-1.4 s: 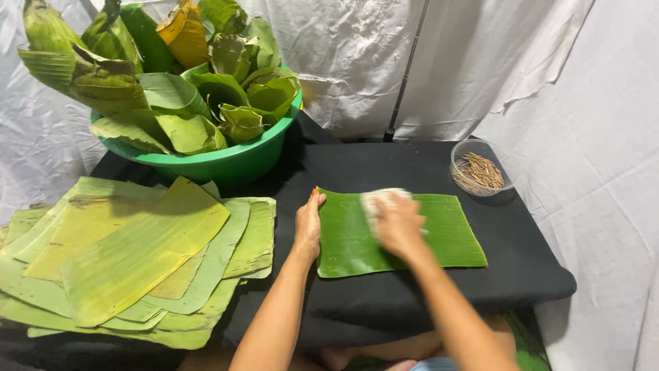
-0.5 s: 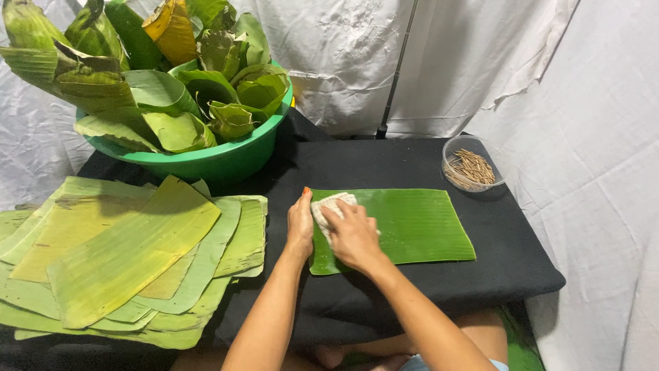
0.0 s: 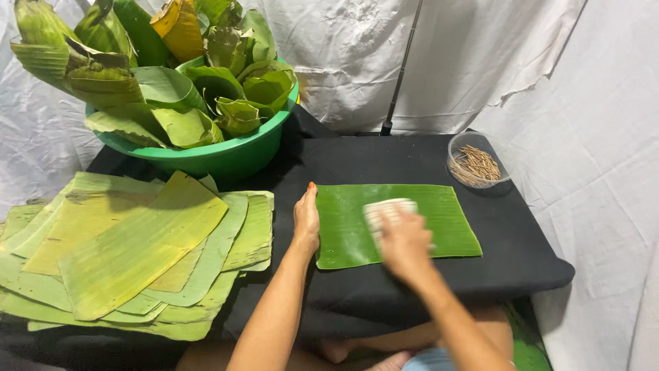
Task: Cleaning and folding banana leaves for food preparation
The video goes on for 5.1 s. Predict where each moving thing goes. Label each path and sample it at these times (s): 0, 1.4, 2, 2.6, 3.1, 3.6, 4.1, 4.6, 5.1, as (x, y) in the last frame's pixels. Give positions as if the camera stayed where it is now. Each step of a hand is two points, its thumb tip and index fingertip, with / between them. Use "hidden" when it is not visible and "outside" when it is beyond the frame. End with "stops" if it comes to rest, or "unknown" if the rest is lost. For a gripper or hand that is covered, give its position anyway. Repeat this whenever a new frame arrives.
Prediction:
rectangular green banana leaf: (396, 225) (388, 226) (382, 226) (387, 224) (391, 220) (413, 193) (405, 223) stops
white checkered cloth: (391, 218) (414, 217) (425, 211) (392, 215) (338, 227) (332, 220) (333, 257) (330, 233) (382, 207)
left hand: (312, 187)/(315, 186) (331, 192)/(316, 181) (449, 230)/(446, 207) (415, 230)/(412, 207) (355, 249)/(360, 222) (332, 228)/(335, 207) (331, 216)/(338, 200) (328, 226)/(320, 197) (374, 198)/(367, 160)
right hand: (386, 231)/(381, 217) (463, 211)/(462, 194) (454, 221)/(454, 201) (462, 223)/(462, 202) (453, 212)/(454, 205) (493, 186)/(492, 181) (476, 229)/(470, 224) (467, 218)/(487, 194) (473, 217)/(483, 193)

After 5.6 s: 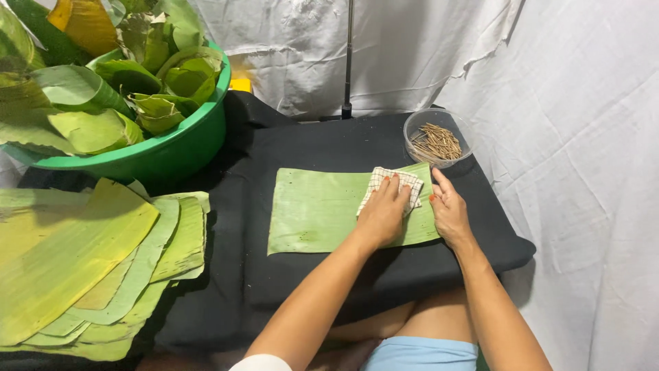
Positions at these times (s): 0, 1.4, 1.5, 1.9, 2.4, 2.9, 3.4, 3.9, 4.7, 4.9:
white checkered cloth: (391, 192) (362, 201) (358, 198) (294, 192) (373, 211) (369, 207) (457, 197) (474, 209) stops
left hand: (399, 211)/(408, 187) (370, 216)/(380, 199) (367, 212)/(376, 196) (307, 204)/(311, 185) (370, 215)/(365, 182) (291, 217)/(266, 186) (272, 202)/(272, 180) (265, 191)/(243, 165) (300, 233)/(306, 214) (300, 237)/(302, 221)
right hand: (436, 197)/(438, 169) (428, 199)/(428, 168) (427, 200)/(427, 168) (426, 199)/(426, 167) (433, 199)/(436, 166) (346, 233)/(350, 206) (438, 210)/(436, 192) (407, 188)/(404, 186) (384, 209)/(387, 211) (399, 187)/(402, 185)

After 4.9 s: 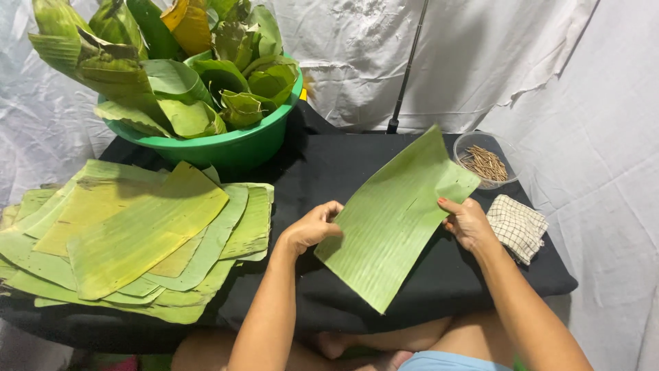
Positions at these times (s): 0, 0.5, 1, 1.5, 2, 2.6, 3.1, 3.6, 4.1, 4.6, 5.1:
rectangular green banana leaf: (394, 217) (377, 224) (377, 215) (376, 219) (374, 213) (390, 208) (393, 213) (394, 213) (392, 209) (388, 202) (399, 194)
left hand: (341, 234)/(344, 220) (345, 193)/(359, 178) (343, 190)/(362, 179) (337, 194)/(345, 183) (347, 189)/(347, 180) (348, 189)/(352, 166) (350, 187)/(352, 178) (349, 192)/(354, 182) (351, 192)/(351, 181) (346, 192)/(346, 177) (357, 203)/(355, 188)
right hand: (438, 199)/(440, 198) (447, 184)/(449, 176) (411, 201)/(408, 198) (412, 203)/(411, 202) (430, 186)/(432, 176) (420, 198)/(420, 190) (417, 204)/(414, 197) (415, 199)/(411, 189) (419, 200)/(412, 175) (423, 194)/(421, 179) (429, 196)/(429, 184)

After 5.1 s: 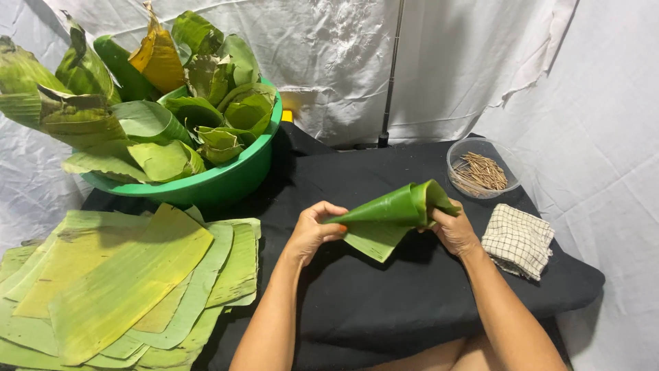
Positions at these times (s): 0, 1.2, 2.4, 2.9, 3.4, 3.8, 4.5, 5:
rectangular green banana leaf: (391, 213) (408, 215) (378, 174) (374, 186) (364, 203) (365, 209) (353, 210) (349, 208)
left hand: (348, 228)/(344, 212) (369, 249)/(381, 224) (367, 229)/(365, 190) (367, 222)/(344, 176) (378, 233)/(346, 199) (373, 244)/(360, 212) (356, 227)/(352, 214) (343, 220)/(335, 208)
right hand: (423, 212)/(421, 200) (418, 217)/(412, 210) (394, 194)/(393, 174) (389, 209)/(384, 189) (376, 232)/(368, 210) (373, 256)/(373, 231) (410, 241)/(407, 219) (490, 250)/(489, 232)

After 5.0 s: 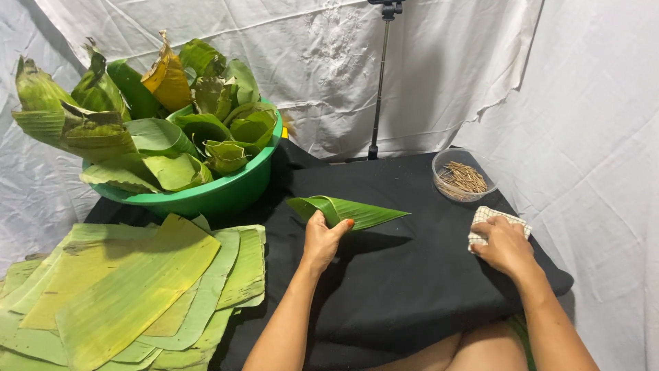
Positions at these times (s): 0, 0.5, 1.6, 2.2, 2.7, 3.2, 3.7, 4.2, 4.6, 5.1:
rectangular green banana leaf: (346, 213) (344, 224) (358, 224) (391, 171) (396, 181) (401, 180) stops
thin wooden toothpick: hidden hidden hidden hidden hidden hidden hidden (460, 169) (437, 187) (425, 193)
left hand: (341, 224)/(333, 214) (348, 236)/(341, 228) (359, 231)/(354, 222) (400, 178)/(370, 154) (405, 181)/(407, 171) (406, 187)/(411, 173) (409, 190)/(412, 176) stops
right hand: (475, 247)/(473, 231) (480, 237)/(471, 234) (416, 235)/(410, 226) (452, 179)/(448, 169) (461, 183)/(457, 180) (455, 186)/(455, 183) (462, 181)/(465, 182) (465, 170)/(462, 168) (447, 188)/(440, 185) (436, 196)/(433, 195)

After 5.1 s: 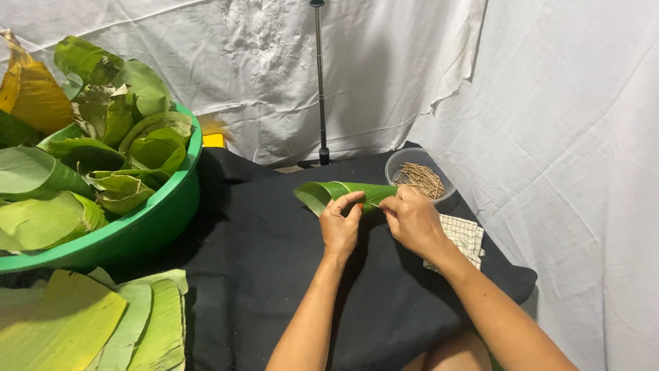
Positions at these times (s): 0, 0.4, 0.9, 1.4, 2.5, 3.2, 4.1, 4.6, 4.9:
rectangular green banana leaf: (352, 196) (353, 197) (357, 199) (351, 195) (352, 197) (354, 194) (368, 189) (363, 192) (365, 194)
thin wooden toothpick: (375, 206) (374, 208) (367, 208) (368, 203) (366, 204) (365, 200) (362, 194) hidden hidden
left hand: (360, 207)/(363, 192) (365, 207)/(367, 191) (351, 199)/(342, 186) (346, 197)/(340, 179) (349, 200)/(342, 177) (355, 204)/(338, 169) (352, 197)/(349, 182) (345, 192)/(339, 196) (348, 188)/(341, 186)
right hand: (386, 209)/(383, 209) (381, 210)/(381, 207) (371, 207)/(374, 207) (374, 208)/(376, 204) (375, 207)/(379, 209) (407, 184)/(408, 178) (419, 192)/(416, 181) (388, 220)/(394, 194) (369, 240)/(374, 200)

